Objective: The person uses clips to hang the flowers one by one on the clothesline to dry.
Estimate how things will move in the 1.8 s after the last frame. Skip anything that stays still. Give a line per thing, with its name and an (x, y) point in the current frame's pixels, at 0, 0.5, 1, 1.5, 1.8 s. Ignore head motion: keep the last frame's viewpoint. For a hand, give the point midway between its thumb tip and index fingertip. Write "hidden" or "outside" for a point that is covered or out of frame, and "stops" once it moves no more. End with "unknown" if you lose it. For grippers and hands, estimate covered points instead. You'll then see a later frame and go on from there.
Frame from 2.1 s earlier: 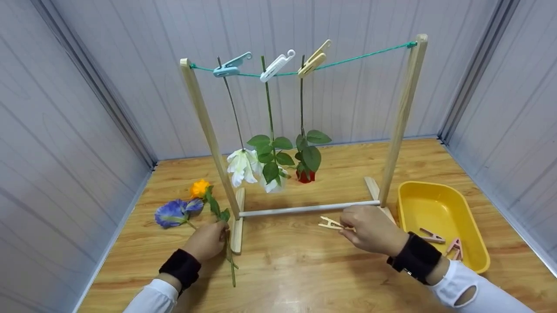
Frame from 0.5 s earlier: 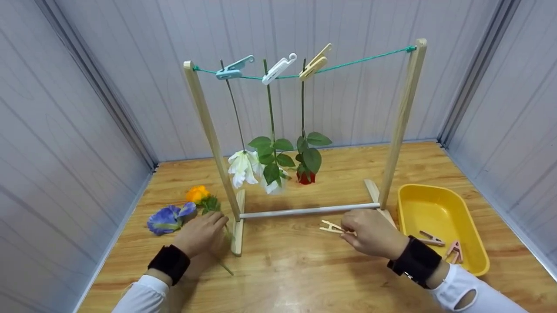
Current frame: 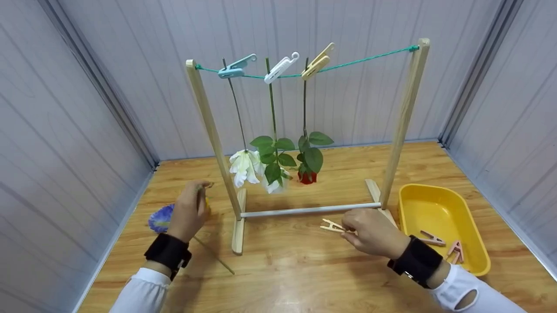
orange rose: (207, 207) (208, 232) (233, 244) (268, 236) (291, 229)
yellow clothespin: (333, 226) (337, 221) (347, 203) (357, 170) (358, 145)
left hand: (203, 186) (206, 176) (242, 184) (278, 174) (305, 162)
right hand: (341, 232) (345, 227) (355, 208) (366, 176) (369, 152)

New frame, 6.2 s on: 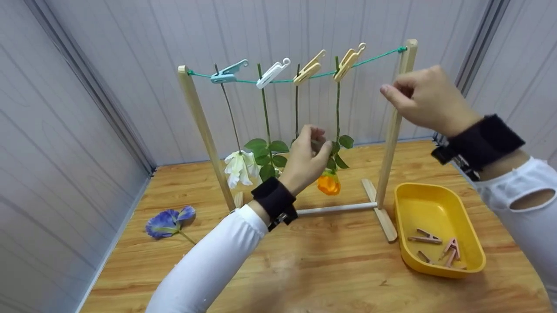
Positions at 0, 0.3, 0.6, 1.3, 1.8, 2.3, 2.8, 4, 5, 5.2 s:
pale pink clothespin: (426, 237) (426, 237) (426, 237) (426, 237) (426, 237) (412, 231) (412, 214) (351, 208) (331, 209) (330, 209)

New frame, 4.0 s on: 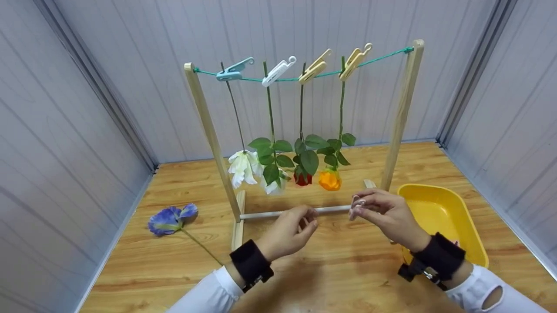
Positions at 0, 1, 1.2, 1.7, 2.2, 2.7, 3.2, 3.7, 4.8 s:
pale pink clothespin: (357, 207) (337, 207) (336, 208) (328, 213) (326, 221) (327, 219) (338, 214) (339, 220) (342, 226)
left hand: (315, 218) (331, 213) (328, 212) (319, 214) (322, 220) (306, 217) (265, 227) (218, 232) (208, 238)
right hand: (354, 207) (339, 205) (335, 206) (326, 212) (325, 221) (327, 219) (337, 220) (338, 224) (342, 230)

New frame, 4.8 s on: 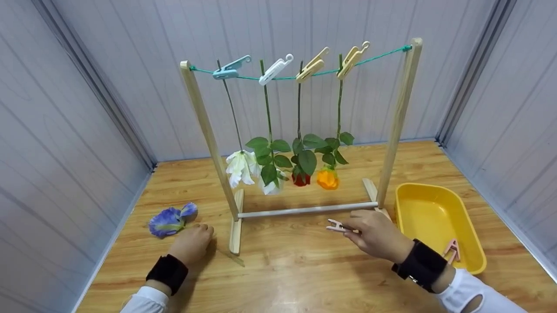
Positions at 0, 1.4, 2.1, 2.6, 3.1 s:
purple flower: (173, 223) (207, 247) (290, 246) (324, 233) (351, 209)
pale pink clothespin: (338, 226) (348, 210) (368, 170) (388, 133) (402, 96)
left hand: (206, 236) (260, 216) (304, 194) (337, 174) (359, 151)
right hand: (339, 230) (349, 214) (370, 178) (391, 141) (406, 106)

